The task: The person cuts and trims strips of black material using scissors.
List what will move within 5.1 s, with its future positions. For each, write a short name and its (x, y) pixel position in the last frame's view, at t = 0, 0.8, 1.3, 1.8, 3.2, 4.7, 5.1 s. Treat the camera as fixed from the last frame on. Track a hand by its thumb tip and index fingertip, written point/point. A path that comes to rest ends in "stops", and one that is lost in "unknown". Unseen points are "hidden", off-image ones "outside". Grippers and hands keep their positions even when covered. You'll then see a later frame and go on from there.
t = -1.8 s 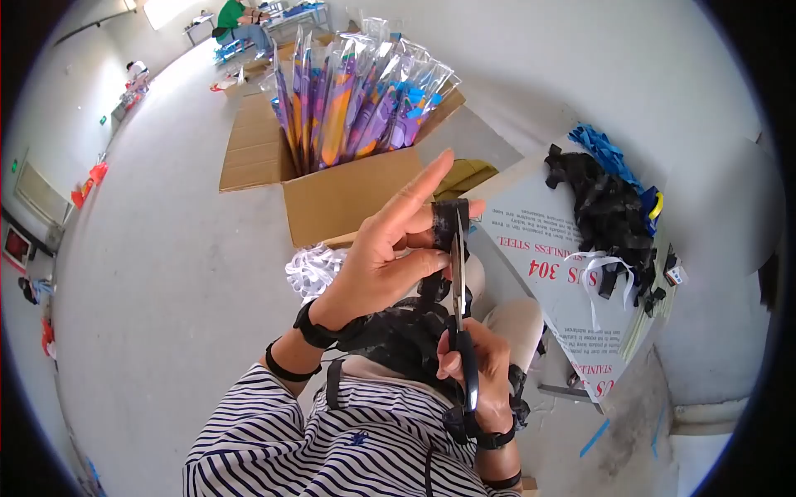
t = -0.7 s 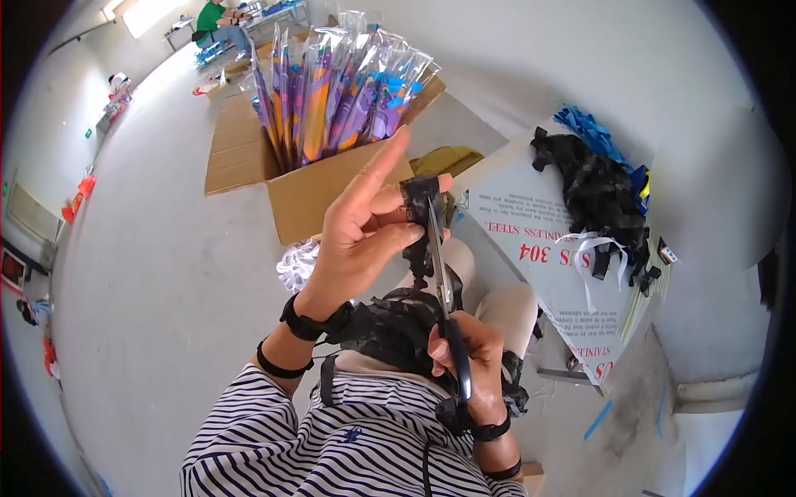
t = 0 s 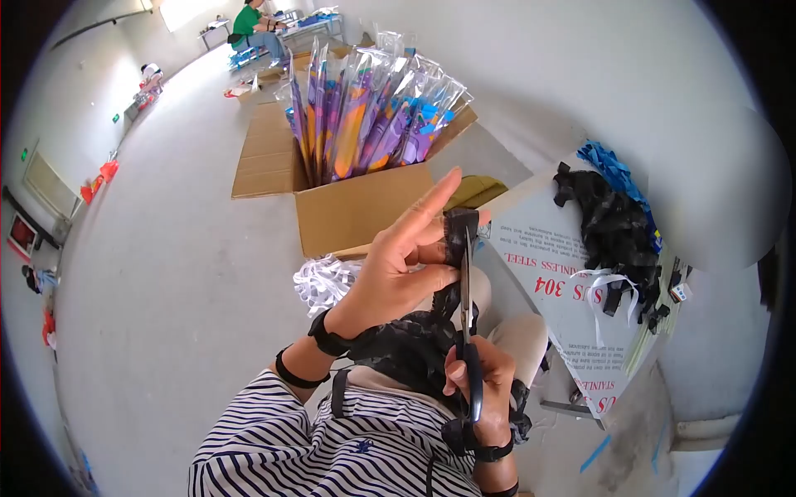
left hand: (446, 275)/(449, 173) (448, 287)/(451, 179) (456, 279)/(447, 174) (457, 279)/(453, 176) (452, 295)/(455, 184) (458, 275)/(450, 172) (453, 280)/(455, 181)

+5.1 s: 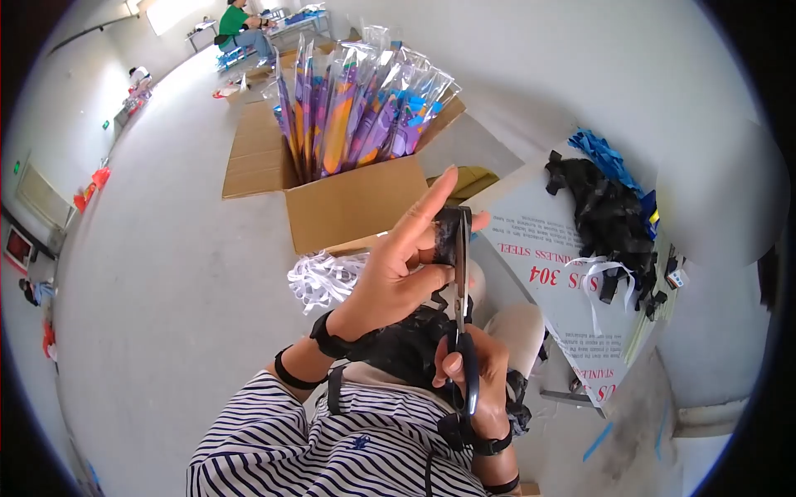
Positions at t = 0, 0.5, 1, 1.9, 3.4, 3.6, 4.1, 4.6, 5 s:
black fabric strip: (448, 240) (447, 241) (446, 241) (453, 233) (460, 238) (463, 241) (464, 242) (459, 237) (463, 242)
left hand: (442, 271)/(440, 170) (441, 273)/(441, 170) (444, 272)/(440, 171) (439, 228)/(447, 207) (457, 259)/(469, 208) (460, 273)/(477, 215) (462, 281)/(475, 214) (462, 267)/(474, 206) (458, 285)/(477, 212)

